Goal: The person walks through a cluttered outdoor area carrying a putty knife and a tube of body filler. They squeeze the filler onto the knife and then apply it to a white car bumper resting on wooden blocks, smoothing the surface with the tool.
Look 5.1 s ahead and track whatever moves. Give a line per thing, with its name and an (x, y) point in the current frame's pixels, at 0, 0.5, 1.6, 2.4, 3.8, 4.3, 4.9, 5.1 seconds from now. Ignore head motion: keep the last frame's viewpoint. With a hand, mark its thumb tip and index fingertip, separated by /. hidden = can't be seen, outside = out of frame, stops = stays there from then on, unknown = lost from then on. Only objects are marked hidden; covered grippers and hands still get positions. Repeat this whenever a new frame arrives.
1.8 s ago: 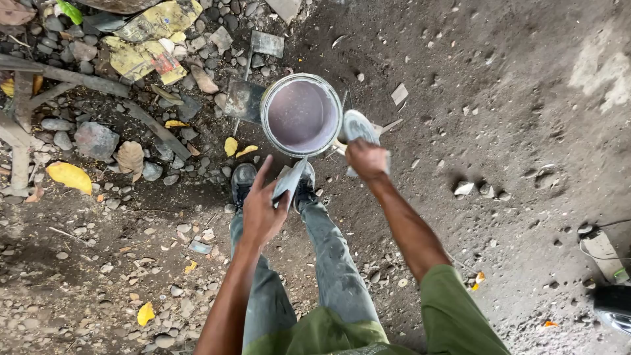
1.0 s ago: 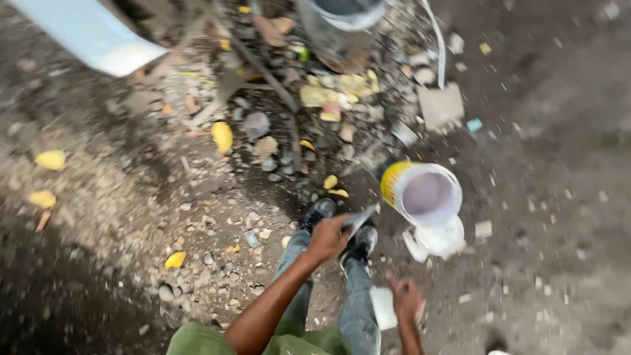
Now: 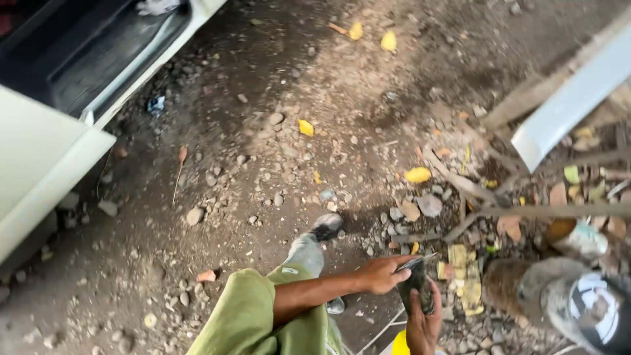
large gray metal putty spreader: (415, 262) (356, 184) outside outside hidden hidden hidden hidden
small gray metal putty spreader: (415, 291) (356, 244) outside outside hidden hidden hidden hidden
left hand: (409, 272)/(418, 255) (357, 210)/(363, 172) outside outside unknown
right hand: (414, 291)/(422, 278) (338, 237)/(360, 217) outside outside unknown

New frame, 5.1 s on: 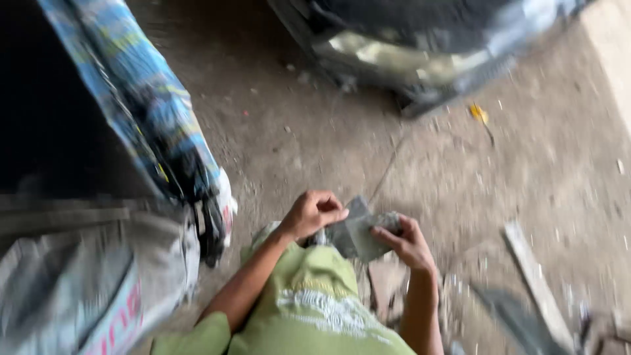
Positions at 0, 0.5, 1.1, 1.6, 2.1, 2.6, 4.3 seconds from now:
large gray metal putty spreader: (346, 229) outside outside outside outside outside outside
small gray metal putty spreader: (373, 237) outside outside outside outside outside outside
left hand: (346, 214)/(338, 216) (246, 12)/(252, 17) outside outside outside outside outside
right hand: (378, 228)/(382, 219) outside outside outside outside outside unknown

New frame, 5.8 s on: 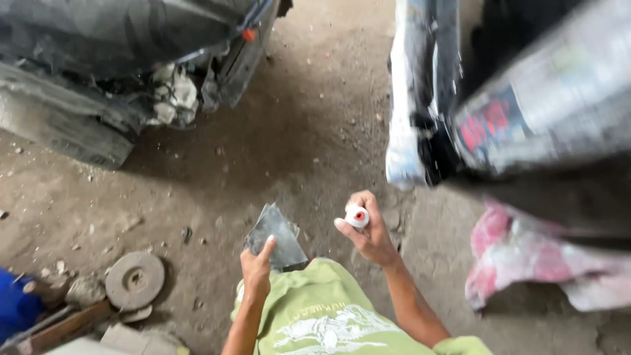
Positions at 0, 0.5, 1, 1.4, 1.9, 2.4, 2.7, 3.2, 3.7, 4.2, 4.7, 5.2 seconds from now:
large gray metal putty spreader: (276, 240) (314, 28) outside outside outside outside outside outside outside outside outside outside
white hardener tube with red nozzle: (357, 217) (358, 67) outside outside outside outside outside outside outside outside outside outside
left hand: (273, 237)/(272, 234) (313, 23)/(313, 28) outside outside outside outside outside outside outside outside outside outside
right hand: (339, 222)/(354, 208) (366, 11)/(365, 7) outside outside outside outside outside outside outside outside outside outside

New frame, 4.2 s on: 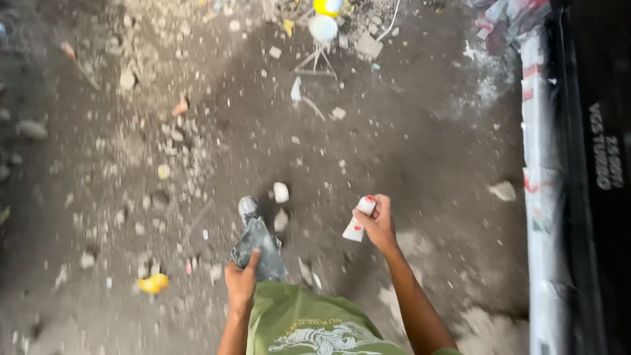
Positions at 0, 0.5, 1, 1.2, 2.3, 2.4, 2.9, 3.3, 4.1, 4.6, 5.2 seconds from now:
large gray metal putty spreader: (258, 251) outside outside outside outside outside outside outside outside outside outside
white hardener tube with red nozzle: (359, 218) (335, 142) (320, 47) (309, 34) outside stops
left hand: (258, 254)/(258, 258) outside/(259, 8) outside outside outside outside outside outside outside outside outside
right hand: (358, 216)/(371, 205) (335, 98)/(349, 102) outside/(339, 9) outside outside outside outside (334, 4)/(335, 6) outside outside outside

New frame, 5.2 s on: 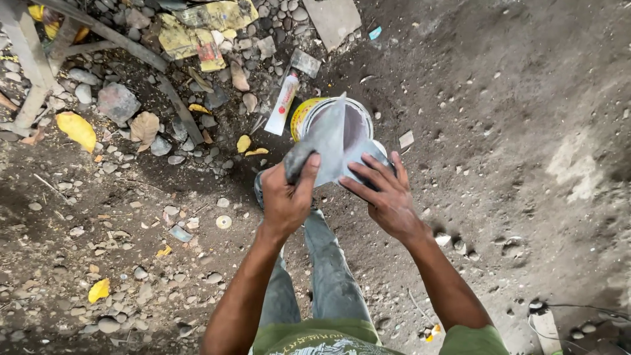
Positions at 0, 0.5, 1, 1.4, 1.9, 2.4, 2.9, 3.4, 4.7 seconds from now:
large gray metal putty spreader: (319, 146) (300, 151) (326, 143) (297, 158) (251, 164) (234, 173) (224, 166) (215, 163) hidden
small gray metal putty spreader: (367, 164) (363, 149) (355, 115) (321, 131) (270, 134) (251, 140) (244, 135) (235, 130) hidden
round metal can lid: (376, 150) (376, 150) (376, 150) (378, 166) (339, 137) (335, 135) (317, 130) (317, 130) (333, 167)
white hardener tube with red nozzle: (283, 103) (283, 103) (283, 103) (283, 103) (283, 103) (283, 103) (283, 103) (283, 103) outside
left hand: (317, 160)/(320, 160) (292, 152)/(300, 156) (317, 152)/(320, 157) (290, 161)/(292, 162) (243, 170)/(250, 176) (225, 180)/(231, 178) (216, 174)/(222, 171) (206, 170)/(213, 168) unknown
right hand: (370, 190)/(343, 181) (370, 167)/(359, 155) (382, 184)/(381, 184) (383, 188)/(388, 186) (336, 177)/(334, 172) (337, 182)/(334, 174) (324, 178)/(324, 108) (324, 168)/(318, 94) outside/(206, 342)

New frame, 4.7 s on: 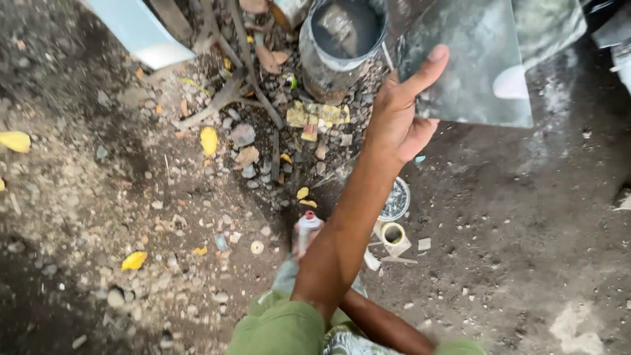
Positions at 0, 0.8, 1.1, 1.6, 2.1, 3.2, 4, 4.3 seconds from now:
large gray metal putty spreader: (468, 64) (375, 201) (374, 198) (384, 228) (394, 261) (395, 249) (394, 231) (406, 229)
small gray metal putty spreader: (545, 28) (417, 160) (417, 164) (405, 175) (418, 208) (404, 202) (402, 187) (416, 185)
white hardener tube with red nozzle: (308, 233) (454, 276) (444, 270) (451, 288) (475, 296) (489, 284) (490, 277) (503, 277)
left hand: (430, 71)/(434, 67) (361, 218)/(361, 206) (358, 215)/(361, 201) (370, 242)/(374, 235) (391, 276)/(392, 260) (390, 258)/(388, 250) (391, 238)/(389, 234) (406, 241)/(399, 229)
right hand: (324, 244)/(319, 234) (419, 250)/(455, 249) (416, 252)/(439, 249) (429, 250)/(444, 271) (429, 271)/(449, 280) (429, 258)/(442, 261) (435, 247)/(443, 249) (448, 243)/(452, 245)

